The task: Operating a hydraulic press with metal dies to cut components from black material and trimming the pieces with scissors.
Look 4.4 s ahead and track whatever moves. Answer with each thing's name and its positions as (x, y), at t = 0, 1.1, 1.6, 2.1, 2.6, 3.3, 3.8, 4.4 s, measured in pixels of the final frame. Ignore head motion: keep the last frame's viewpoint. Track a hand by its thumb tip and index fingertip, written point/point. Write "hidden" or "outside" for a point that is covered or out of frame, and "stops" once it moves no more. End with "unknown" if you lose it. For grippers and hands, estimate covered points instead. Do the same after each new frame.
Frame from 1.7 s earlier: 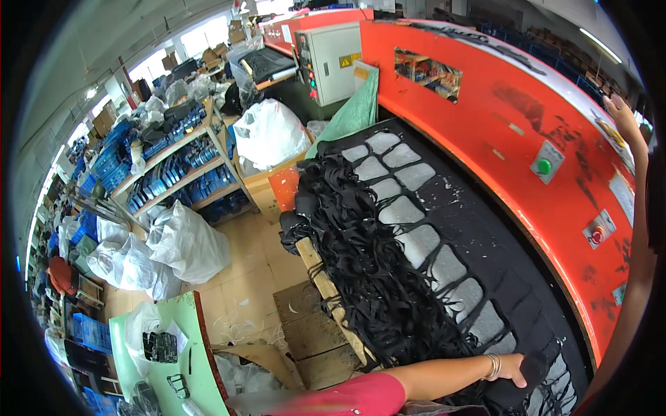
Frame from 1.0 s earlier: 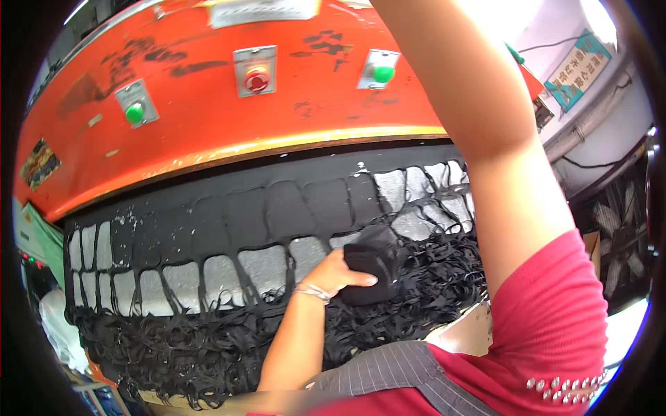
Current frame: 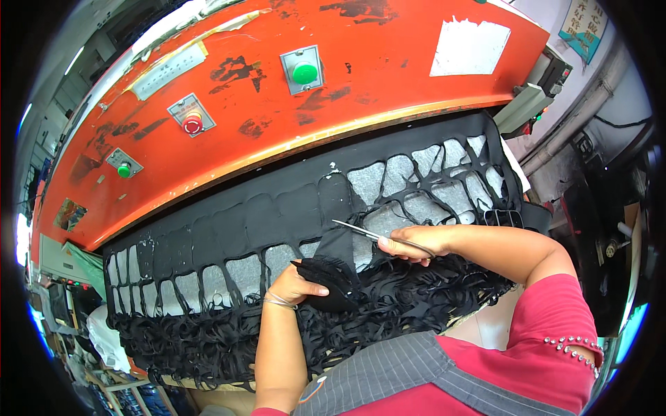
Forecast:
yellow-handled scissors: (387, 240) (395, 286) (383, 300) outside outside outside hidden hidden
thick stack of black cut pieces: (329, 283) (331, 340) (332, 365) (295, 361) (304, 376) (305, 413) outside (318, 398)
left hand: (326, 295)/(333, 272) (331, 363)/(339, 331) (334, 387)/(334, 360) (309, 371)/(291, 359) (323, 382)/(302, 368) (323, 414)/(299, 404) outside (325, 407)/(309, 383)
right hand: (378, 241)/(404, 257) (400, 304)/(399, 285) (377, 314)/(389, 286) outside (291, 337)/(293, 335) (314, 394)/(312, 385) (324, 372)/(333, 372) (318, 361)/(322, 363)

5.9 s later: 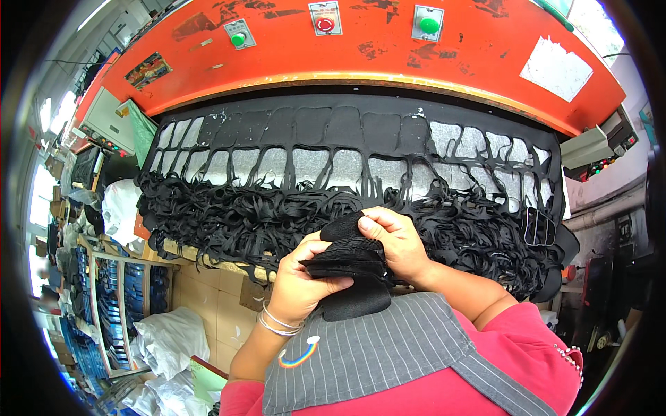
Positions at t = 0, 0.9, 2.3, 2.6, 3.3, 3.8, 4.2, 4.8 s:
thick stack of black cut pieces: (349, 264) (334, 232) (358, 268) (357, 275) (405, 178) (426, 121) (374, 195) (270, 146)
small stack of black cut pieces: (413, 135) (413, 135) (413, 135) (410, 134) (418, 123) (437, 126) hidden hidden
left hand: (351, 284)/(344, 251) (350, 249)/(293, 194) (328, 263)/(353, 225) (335, 273)/(363, 248) (409, 193)/(412, 175) (433, 132)/(426, 113) (378, 207)/(370, 178) (263, 162)/(264, 140)
right hand: (363, 222)/(349, 223) (342, 269)/(346, 201) (369, 254)/(328, 223) (406, 117)/(425, 120) (420, 129)/(414, 115) (430, 126)/(422, 111) (439, 110)/(430, 115) (392, 106)/(393, 116)

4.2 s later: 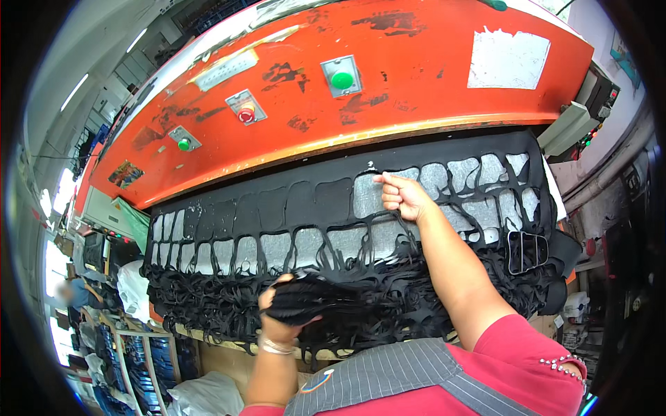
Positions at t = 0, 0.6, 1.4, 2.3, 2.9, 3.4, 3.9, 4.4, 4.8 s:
thick stack of black cut pieces: (310, 300) (240, 246) (315, 217) (300, 245) (305, 243) (303, 238) (278, 223) (250, 271) (242, 283)
left hand: (316, 308)/(304, 285) (238, 261)/(234, 243) (315, 214)/(314, 212) (296, 238)/(298, 238) (298, 238)/(303, 235) (288, 246)/(298, 227) (268, 228)/(283, 209) (253, 276)/(248, 255) (247, 276)/(226, 234)
right hand: (386, 173)/(377, 180) (343, 178)/(349, 185) (351, 168)/(338, 183) (341, 194)/(346, 193) (338, 214)/(342, 202) (334, 220)/(340, 208) outside (316, 16)/(325, 15) (335, 17)/(339, 14)

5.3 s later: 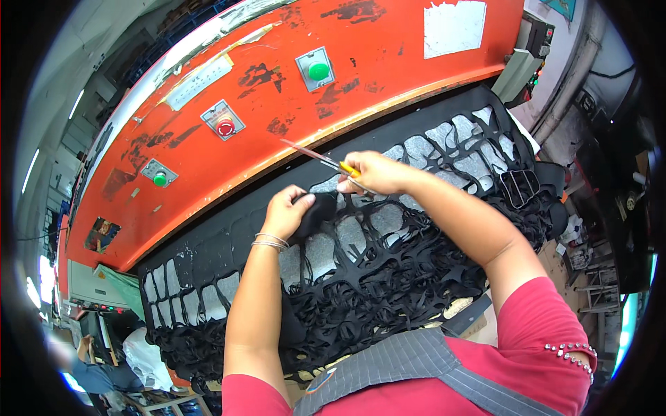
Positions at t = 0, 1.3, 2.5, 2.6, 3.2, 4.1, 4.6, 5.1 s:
yellow-handled scissors: (341, 168) (357, 197) (296, 226) (297, 226) (298, 230) (305, 232) (313, 241) (315, 242)
black fabric piece: (317, 211) (309, 194) (298, 186) (300, 186) (297, 193) (297, 199) (306, 197) (309, 193)
left hand: (313, 199)/(308, 201) (311, 194)/(308, 193) (298, 181)/(300, 179) (298, 182)/(299, 179) (293, 191)/(295, 187) (295, 197)/(297, 192) (305, 196)/(306, 194) (303, 190)/(305, 192)
right hand: (337, 187)/(351, 178) (334, 205)/(336, 215) (306, 217)/(276, 235) (307, 216)/(277, 234) (303, 220)/(279, 239) (305, 225)/(287, 245) (315, 233)/(297, 258) (318, 237)/(300, 260)

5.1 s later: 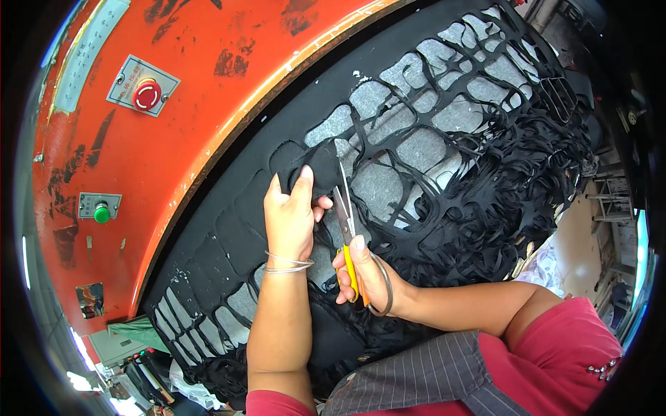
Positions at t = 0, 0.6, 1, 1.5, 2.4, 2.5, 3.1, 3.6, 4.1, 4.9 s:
yellow-handled scissors: (351, 241) (351, 235) (348, 234) (352, 231) (355, 226) (352, 224) (354, 217) (364, 222) (376, 205) (407, 210)
black fabric piece: (317, 168) (318, 166) (310, 165) (309, 169) (318, 176) (317, 175) (315, 178) (318, 182) (317, 200) (353, 235)
left hand: (307, 168)/(309, 169) (307, 165)/(307, 172) (302, 166)/(303, 168) (303, 168)/(302, 167) (326, 180)/(320, 175) (326, 180)/(318, 175) (330, 182)/(319, 174) (333, 188)/(322, 181) (332, 205)/(323, 197) (344, 222)/(342, 217)
right hand: (356, 236)/(335, 269) (347, 243)/(340, 265) (342, 246)/(340, 269) (347, 240)/(342, 264) (358, 223)/(342, 255) (355, 221)/(341, 251) (349, 223)/(347, 249) (358, 236)/(360, 261) (373, 211)/(391, 240) (415, 226)/(424, 236)

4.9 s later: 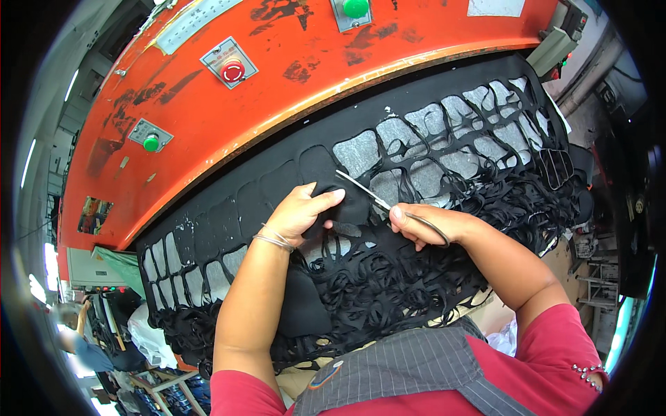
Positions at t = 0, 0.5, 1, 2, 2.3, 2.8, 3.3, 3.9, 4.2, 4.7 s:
yellow-handled scissors: (391, 209) (387, 212) (389, 222) (352, 5) outside outside outside stops
black fabric piece: (346, 206) (349, 220) (348, 237) (253, 279) (228, 324) (303, 309) hidden hidden hidden hidden
small stack of black cut pieces: (317, 166) (317, 166) (317, 166) (317, 166) (317, 166) (336, 184) (321, 185) (329, 234) (291, 254) (225, 316)
left hand: (343, 192)/(341, 192) (348, 211)/(353, 204) (351, 233)/(355, 223) (250, 277)/(243, 272) (225, 331)/(222, 323) (287, 326)/(261, 319) (314, 201)/(288, 178) (326, 246)/(322, 240) (296, 262)/(289, 256) (234, 311)/(223, 310)
right hand: (391, 207)/(399, 230) (389, 212)/(406, 232) (388, 231)/(404, 239) (360, 30)/(352, 15) outside (329, 169)/(347, 153) (328, 183)/(320, 168) (330, 157)/(329, 165) (326, 167)/(337, 167) (308, 170)/(323, 152)

